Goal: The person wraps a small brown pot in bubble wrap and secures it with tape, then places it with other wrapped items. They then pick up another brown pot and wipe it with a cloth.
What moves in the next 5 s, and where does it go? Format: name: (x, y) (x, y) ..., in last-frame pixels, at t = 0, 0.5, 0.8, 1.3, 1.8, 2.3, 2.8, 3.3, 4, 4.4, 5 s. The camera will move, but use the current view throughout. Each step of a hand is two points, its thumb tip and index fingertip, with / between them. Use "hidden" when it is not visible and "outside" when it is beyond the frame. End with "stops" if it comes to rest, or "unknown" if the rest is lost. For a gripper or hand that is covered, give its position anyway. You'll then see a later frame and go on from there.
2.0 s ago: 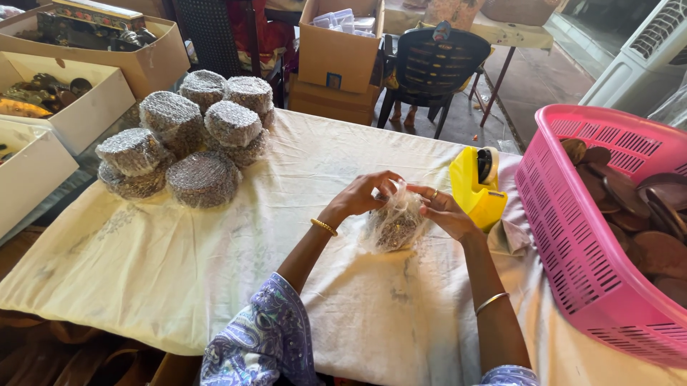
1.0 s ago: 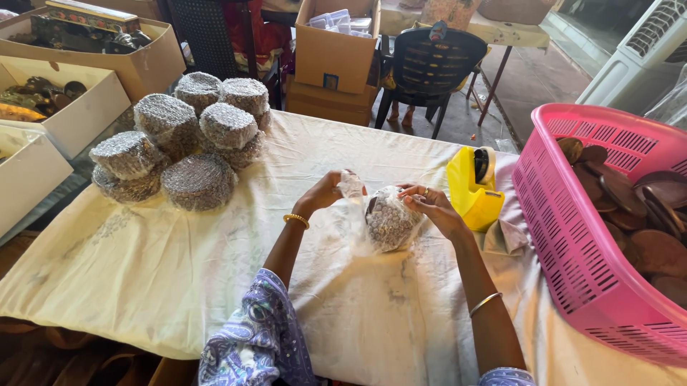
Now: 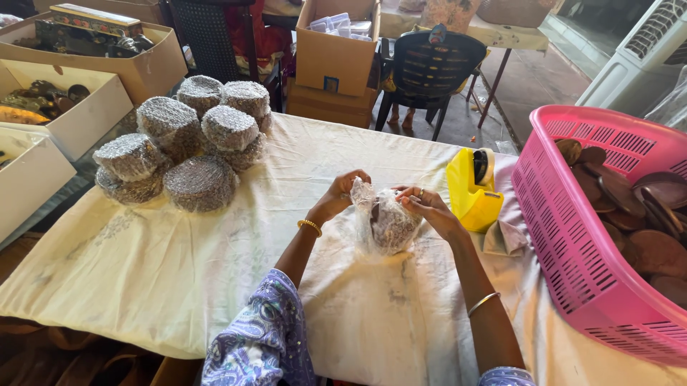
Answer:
left hand: (372, 198)/(373, 187) (370, 203)/(377, 192) (370, 207)/(386, 197) (376, 213)/(386, 194) (381, 212)/(385, 193) (372, 219)/(385, 199) (385, 212)/(389, 192) (380, 213)/(385, 189) (394, 222)/(395, 197) (383, 217)/(391, 188) (387, 223)/(399, 198)
right hand: (404, 200)/(398, 202) (400, 202)/(397, 206) (398, 202)/(392, 203) (413, 195)/(386, 197) (391, 205)/(386, 201) (392, 209)/(389, 199) (393, 214)/(393, 201) (390, 207)/(393, 194) (412, 187)/(409, 173) (378, 275)/(386, 214) (403, 225)/(398, 215)

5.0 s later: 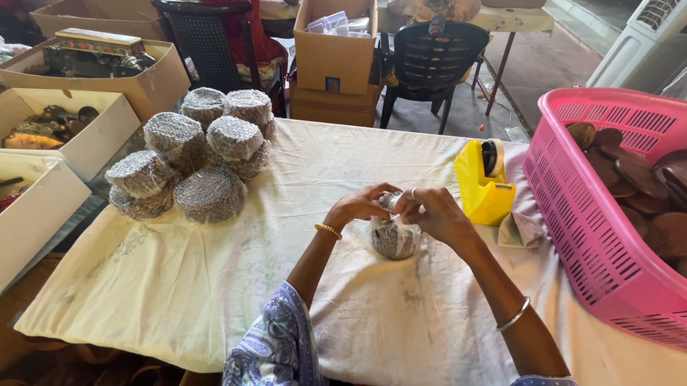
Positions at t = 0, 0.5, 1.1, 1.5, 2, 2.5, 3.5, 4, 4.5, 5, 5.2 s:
left hand: (388, 219)/(400, 193) (391, 217)/(397, 187) (383, 192)/(389, 173) (402, 225)/(410, 206) (392, 211)/(404, 197) (400, 212)/(403, 202) (397, 216)/(400, 194) (404, 220)/(405, 198) stops
right hand: (404, 220)/(399, 210) (401, 219)/(402, 183) (401, 215)/(396, 201) (401, 211)/(399, 197) (401, 210)/(399, 196) (404, 209)/(398, 197) (408, 209)/(404, 198) (500, 155)/(500, 153) (497, 172)/(492, 175) (501, 176)/(503, 184) (496, 188)/(501, 194)

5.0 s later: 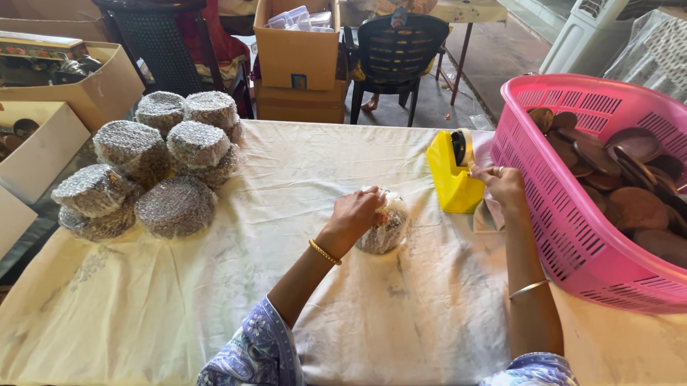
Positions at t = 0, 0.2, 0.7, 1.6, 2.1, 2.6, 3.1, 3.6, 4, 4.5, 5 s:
small brown pot in bubble wrap: (381, 224) (380, 224) (379, 223) (377, 221) (378, 222) (375, 222) (378, 221) (379, 219) (376, 221) (372, 221) (364, 216)
left hand: (382, 217)/(380, 201) (381, 215)/(380, 200) (380, 217)/(380, 200) (382, 215)/(375, 205) (382, 215)/(374, 201) (379, 208)/(375, 202) (384, 215)/(378, 201) (384, 215)/(379, 202) (380, 216)/(377, 196) (366, 219)/(363, 157) (358, 202)/(347, 173)
right hand: (476, 167)/(478, 174) (471, 179)/(477, 184) (478, 185)/(482, 190) (381, 203)/(395, 202) (380, 209)/(390, 202) (382, 209)/(397, 201) (418, 163)/(418, 164) (388, 203)/(391, 182) (408, 179)/(398, 177) (405, 221)/(391, 197) (388, 227)/(382, 198)

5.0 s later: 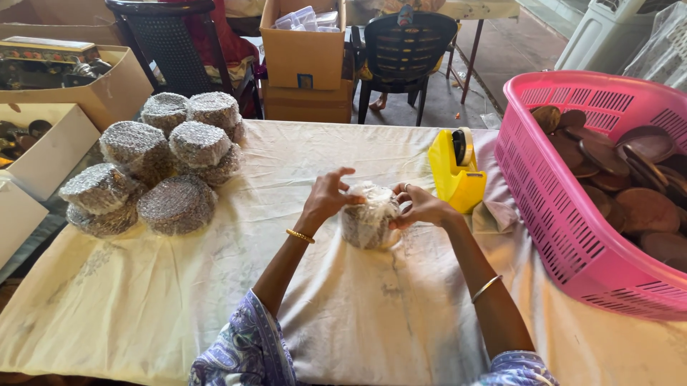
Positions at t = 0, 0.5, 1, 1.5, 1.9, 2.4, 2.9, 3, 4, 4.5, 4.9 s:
left hand: (363, 203)/(352, 174) (356, 197)/(366, 185) (371, 202)/(367, 179) (376, 201)/(381, 184) stops
right hand: (392, 228)/(387, 199) (391, 204)/(391, 194) (379, 209)/(379, 187) (484, 146)/(491, 145) (487, 156)/(481, 171) (477, 167)/(480, 175) (481, 183)/(483, 188) (480, 183)/(482, 187) (385, 198)/(386, 207) (379, 205)/(390, 211) (381, 207)/(406, 215)

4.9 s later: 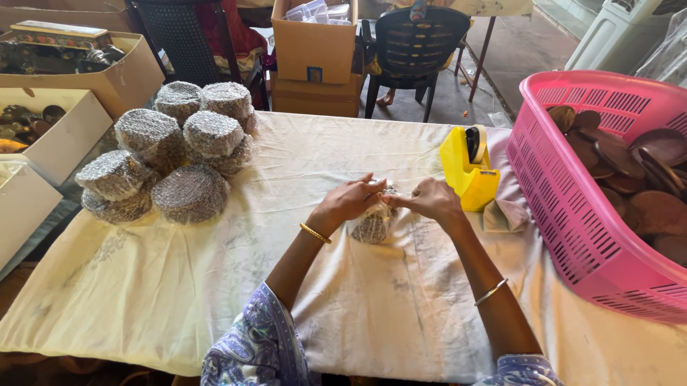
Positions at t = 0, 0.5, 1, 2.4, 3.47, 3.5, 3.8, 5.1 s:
small brown pot in bubble wrap: (371, 216) (372, 213) (369, 212) (368, 210) (380, 211) (381, 211) (388, 212) (395, 216)
left hand: (384, 197)/(387, 181) (380, 196)/(384, 180) (377, 191)/(376, 152) (372, 222)/(370, 184) (386, 221)/(382, 181) (386, 221)/(383, 182) (394, 220)/(388, 181) (398, 224)/(387, 193)
right hand: (389, 204)/(413, 212) (393, 202)/(400, 210) (424, 180)/(421, 178) (483, 153)/(483, 156) (426, 166)/(425, 167) (419, 163)/(418, 166) (393, 166)/(397, 178) (402, 188)/(418, 205)

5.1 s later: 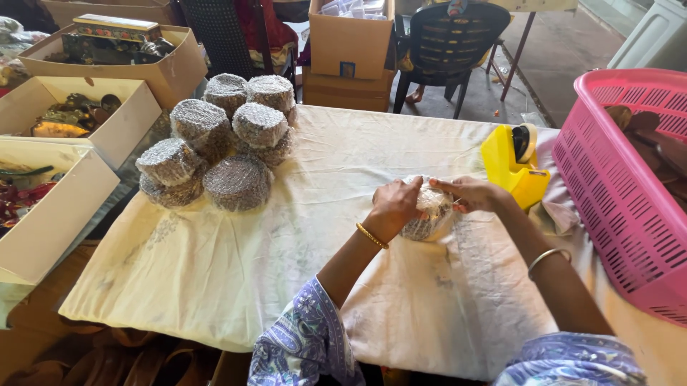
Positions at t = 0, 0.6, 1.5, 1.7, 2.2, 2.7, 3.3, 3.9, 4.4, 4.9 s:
small brown pot in bubble wrap: (423, 210) (413, 206) (408, 199) (406, 199) (414, 182) (405, 187) (407, 199) (409, 187) (371, 154) (197, 133)
left hand: (426, 218)/(415, 187) (411, 217)/(405, 183) (396, 223)/(410, 161) (396, 223)/(408, 153) (411, 193)/(437, 179) (376, 166)/(386, 164) (381, 174)/(386, 173) (376, 158)/(392, 169) (352, 148)/(358, 140) (167, 128)/(174, 128)
right hand: (430, 183)/(446, 200) (432, 182)/(427, 193) (440, 179)/(413, 211) (442, 171)/(411, 205) (441, 173)/(423, 172) (420, 202)/(439, 168) (413, 231)/(414, 183) (401, 217)/(424, 173) (400, 205)/(419, 176) (394, 211)/(396, 201)

